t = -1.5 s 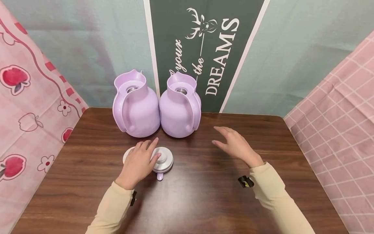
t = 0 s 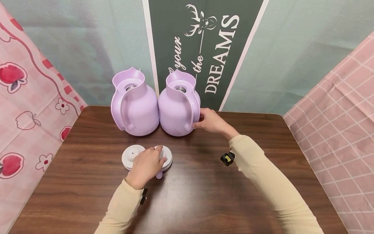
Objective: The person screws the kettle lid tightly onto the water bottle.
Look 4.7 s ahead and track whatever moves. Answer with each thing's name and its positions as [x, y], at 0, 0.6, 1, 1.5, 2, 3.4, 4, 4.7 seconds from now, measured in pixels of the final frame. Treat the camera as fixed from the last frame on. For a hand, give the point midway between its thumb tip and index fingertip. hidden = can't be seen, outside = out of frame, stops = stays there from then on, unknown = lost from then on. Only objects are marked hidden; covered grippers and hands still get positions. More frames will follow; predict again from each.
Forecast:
purple thermos kettle: [179, 107] [178, 107] [179, 107] [183, 111] [191, 116] [208, 132] [213, 137] [213, 137]
left hand: [166, 156] [164, 162] [164, 158] [173, 157] [180, 152] [189, 145] [191, 148] [192, 147]
right hand: [196, 123] [195, 122] [195, 123] [201, 128] [209, 137] [222, 164] [223, 170] [222, 171]

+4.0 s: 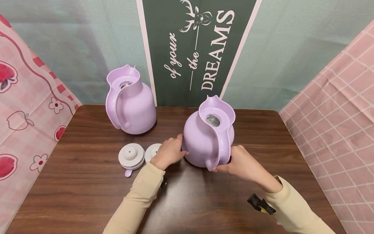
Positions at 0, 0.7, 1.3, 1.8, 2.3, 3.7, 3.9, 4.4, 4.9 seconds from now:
purple and white kettle lid: [155, 155] [155, 155] [155, 155] [155, 155] [155, 155] [159, 153] [159, 153] [162, 146] [162, 134]
left hand: [188, 145] [189, 144] [186, 145] [175, 149] [170, 154] [166, 154] [166, 153] [167, 146] [166, 133]

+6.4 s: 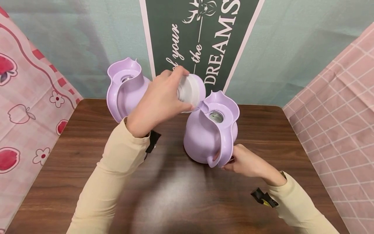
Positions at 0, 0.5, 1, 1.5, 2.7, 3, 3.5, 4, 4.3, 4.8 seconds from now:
purple and white kettle lid: [191, 92] [209, 89] [221, 94] [228, 103] [227, 107] [228, 107] [228, 106] stops
left hand: [194, 91] [212, 89] [225, 92] [232, 100] [230, 102] [231, 103] [229, 104] [227, 103] [226, 102] [231, 101]

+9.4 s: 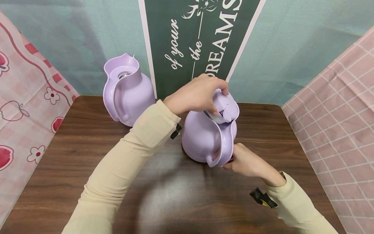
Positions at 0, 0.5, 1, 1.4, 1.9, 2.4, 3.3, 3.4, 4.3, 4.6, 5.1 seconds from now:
left hand: [225, 105] [223, 106] [222, 105] [225, 105] [224, 105] [223, 107] [222, 108] [221, 108] [220, 107] [220, 107] [217, 106]

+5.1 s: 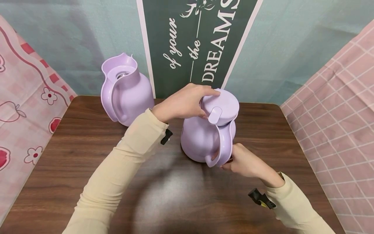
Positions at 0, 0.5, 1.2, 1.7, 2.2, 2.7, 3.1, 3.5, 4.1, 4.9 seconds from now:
left hand: [216, 105] [215, 101] [214, 95] [202, 107] [207, 114] [197, 103] [202, 94] [203, 95] [207, 108] [207, 106]

